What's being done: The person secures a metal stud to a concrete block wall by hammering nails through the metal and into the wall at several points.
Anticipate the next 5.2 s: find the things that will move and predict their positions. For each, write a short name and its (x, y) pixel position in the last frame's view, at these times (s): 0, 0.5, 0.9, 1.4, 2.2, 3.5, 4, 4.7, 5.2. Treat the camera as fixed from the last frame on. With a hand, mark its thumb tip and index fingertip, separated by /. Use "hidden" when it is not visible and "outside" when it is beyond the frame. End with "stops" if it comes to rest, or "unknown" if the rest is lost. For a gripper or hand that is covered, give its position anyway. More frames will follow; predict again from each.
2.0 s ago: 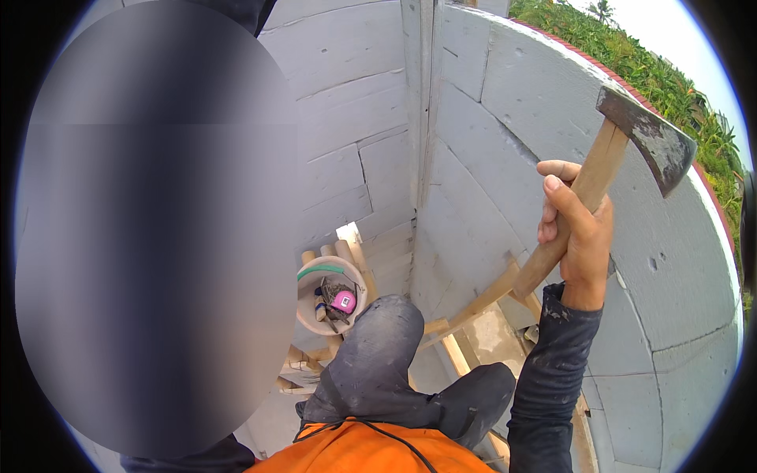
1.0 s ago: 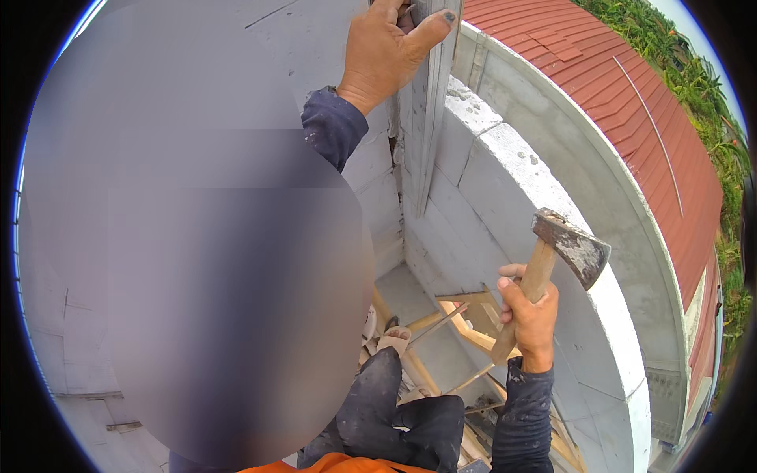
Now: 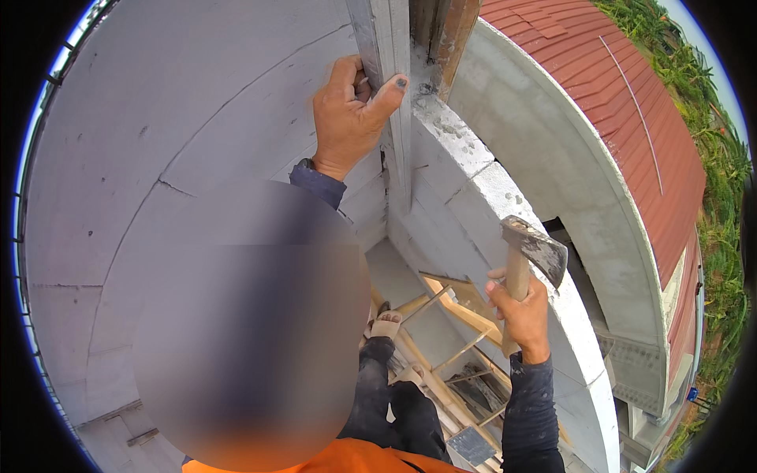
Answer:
hatchet with wooden handle: (518, 267) (528, 176) (512, 73) (493, 66) (496, 66) (494, 77) stops
long grey metal stud: (394, 77) (444, 59) (483, 52) (507, 48) (515, 57) (547, 94) stops
left hand: (408, 80)/(378, 70) (448, 67)/(418, 54) (461, 72)/(435, 65) (435, 75)/(433, 69) (372, 194)/(383, 195) (390, 152)/(409, 153) (403, 141)/(421, 151) (429, 172)/(423, 150) (415, 158)/(426, 149)
right hand: (492, 285)/(494, 278) (487, 193)/(490, 182) (462, 69)/(476, 65) (439, 72)/(457, 71) (443, 70)/(465, 68) (458, 63)/(477, 73) (459, 60)/(475, 73) stops

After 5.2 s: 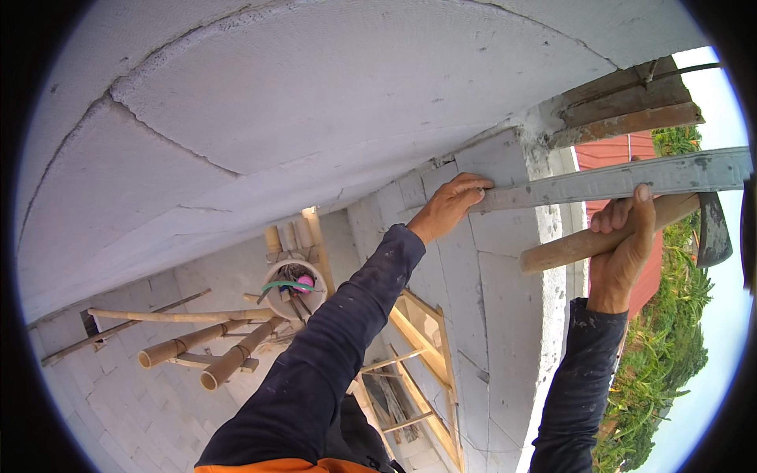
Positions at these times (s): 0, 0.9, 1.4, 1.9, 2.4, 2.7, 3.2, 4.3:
hatchet with wooden handle: (648, 218) (520, 240) (472, 228) (474, 228) (477, 231) (448, 239) (456, 235) (470, 228)
left hand: (480, 196)/(490, 189) (486, 195)/(491, 188) (488, 192)/(489, 187) (487, 200)/(488, 186) (471, 210)/(486, 181) stops
right hand: (642, 187)/(632, 193) (532, 274)/(539, 255) (479, 257)/(487, 239) (479, 259)/(487, 242) (470, 268)/(484, 241) (458, 271)/(472, 240) (457, 268)/(468, 243) (456, 263)/(472, 239)

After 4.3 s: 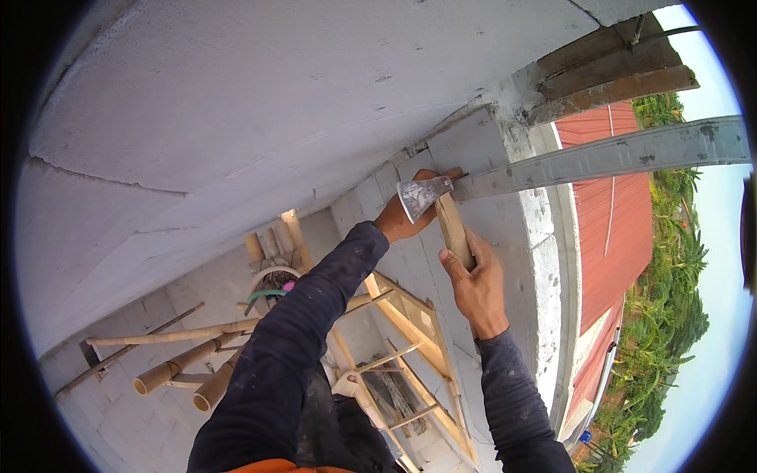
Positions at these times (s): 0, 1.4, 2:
hatchet with wooden handle: (450, 220) (431, 246) (468, 241)
right hand: (438, 259)/(453, 232) (433, 278)/(444, 250) (456, 276)/(463, 254)

